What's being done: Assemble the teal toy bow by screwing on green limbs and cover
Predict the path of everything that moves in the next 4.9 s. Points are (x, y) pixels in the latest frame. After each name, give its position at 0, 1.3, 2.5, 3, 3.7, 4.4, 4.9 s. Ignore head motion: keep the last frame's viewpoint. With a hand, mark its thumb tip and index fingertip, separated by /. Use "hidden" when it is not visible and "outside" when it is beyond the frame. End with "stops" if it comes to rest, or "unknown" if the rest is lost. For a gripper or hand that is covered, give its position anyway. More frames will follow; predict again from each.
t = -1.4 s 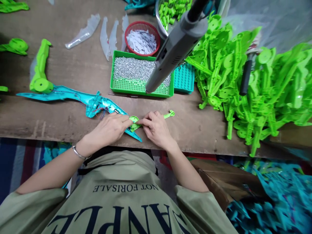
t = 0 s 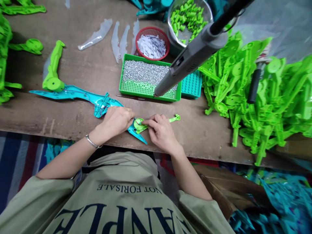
translucent plastic blade insert: hidden hidden hidden hidden (199, 128) (161, 130) (160, 130)
left hand: (131, 117)/(129, 120) (131, 109)/(133, 109) (133, 109)/(134, 115) (129, 123)/(133, 123) (137, 132)/(146, 120) (146, 142)/(151, 118) (145, 138)/(153, 128)
right hand: (150, 127)/(141, 124) (133, 125)/(129, 119) (257, 37)/(261, 30) (256, 31)/(257, 35) (206, 123)/(210, 119) (169, 124)/(170, 126) (164, 121)/(167, 127)

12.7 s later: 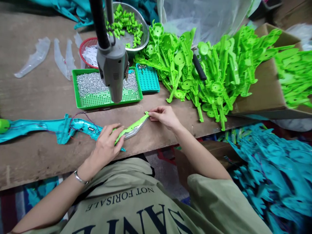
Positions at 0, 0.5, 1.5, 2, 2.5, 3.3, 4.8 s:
translucent plastic blade insert: (135, 131) (135, 130) (136, 129) (136, 129) (136, 130) (134, 130) (128, 134)
green limb cover half: (133, 126) (133, 125) (134, 124) (134, 124) (135, 124) (134, 123) (126, 129)
left hand: (122, 135)/(126, 127) (125, 139)/(130, 125) (129, 136)/(133, 122) (128, 136)/(133, 122) (127, 136)/(131, 123) (128, 136)/(132, 122) (112, 139)/(116, 134)
right hand: (145, 113)/(149, 113) (144, 114)/(147, 113) (141, 118)/(148, 113) (141, 118)/(148, 114) (145, 109)/(148, 111) (137, 117)/(140, 117) (132, 122)/(139, 118)

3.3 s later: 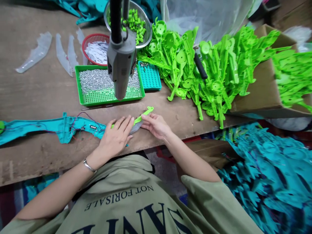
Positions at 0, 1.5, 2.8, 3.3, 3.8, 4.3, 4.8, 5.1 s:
teal toy bow body: (60, 126) (59, 126) (55, 126) (54, 123) (57, 123) stops
translucent plastic blade insert: (137, 127) (122, 134) (127, 129) (126, 129) (112, 128) (109, 127) (111, 124) (113, 127)
green limb cover half: (137, 120) (120, 129) (124, 125) (122, 125) (107, 125) (104, 127) (106, 122) (109, 124)
left hand: (130, 133)/(134, 119) (115, 135)/(119, 131) (125, 135)/(120, 133) (117, 132)/(115, 130) (116, 126)/(115, 127) (118, 123)/(110, 127) (110, 125)/(111, 126) (109, 124)/(109, 121)
right hand: (139, 114)/(142, 115) (135, 119)/(141, 116) (148, 106)/(147, 106) (147, 103)/(148, 104) (111, 132)/(117, 132) (111, 133)/(118, 132) (111, 131)/(117, 137) (124, 106)/(134, 101)

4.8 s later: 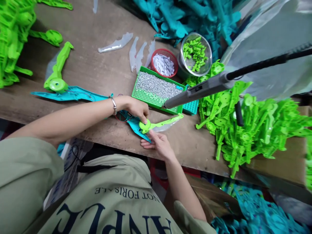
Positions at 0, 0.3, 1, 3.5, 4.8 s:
teal toy bow body: (105, 99) (105, 101) (107, 105) (104, 107) (104, 107)
translucent plastic blade insert: (165, 127) (160, 135) stops
green limb cover half: (161, 124) (158, 131) stops
gray hanging electric screwdriver: (200, 91) (200, 91) (216, 96) hidden (230, 131)
left hand: (146, 124)/(143, 125) (144, 123)/(144, 120) (143, 143)/(150, 123) (143, 145)/(148, 129) (147, 149)/(153, 134)
right hand: (148, 130)/(145, 137) (173, 116)/(180, 115) (183, 100)/(193, 87) unknown

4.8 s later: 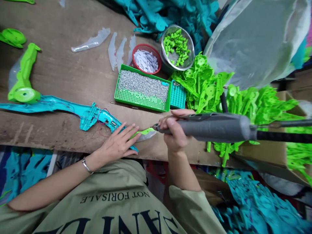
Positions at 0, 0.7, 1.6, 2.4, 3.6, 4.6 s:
teal toy bow body: (85, 112) (85, 112) (85, 113) (87, 112) (80, 116) (55, 130)
translucent plastic blade insert: (147, 136) (147, 136) (147, 136) (147, 136) (156, 136) (156, 144)
green limb cover half: (145, 131) (145, 131) (145, 131) (145, 131) (150, 128) (140, 127)
gray hanging electric screwdriver: (210, 127) (187, 125) (196, 89) (216, 121) (197, 91) (197, 91)
left hand: (137, 151)/(141, 134) (138, 150)/(142, 134) (138, 149)/(141, 134) (138, 149)/(144, 133) (136, 144)/(138, 127) (123, 152)/(134, 128)
right hand: (170, 116)/(175, 111) (157, 125)/(159, 121) (174, 84)/(177, 84) (187, 111)/(190, 112) (181, 118)/(198, 103) (156, 140)/(151, 133)

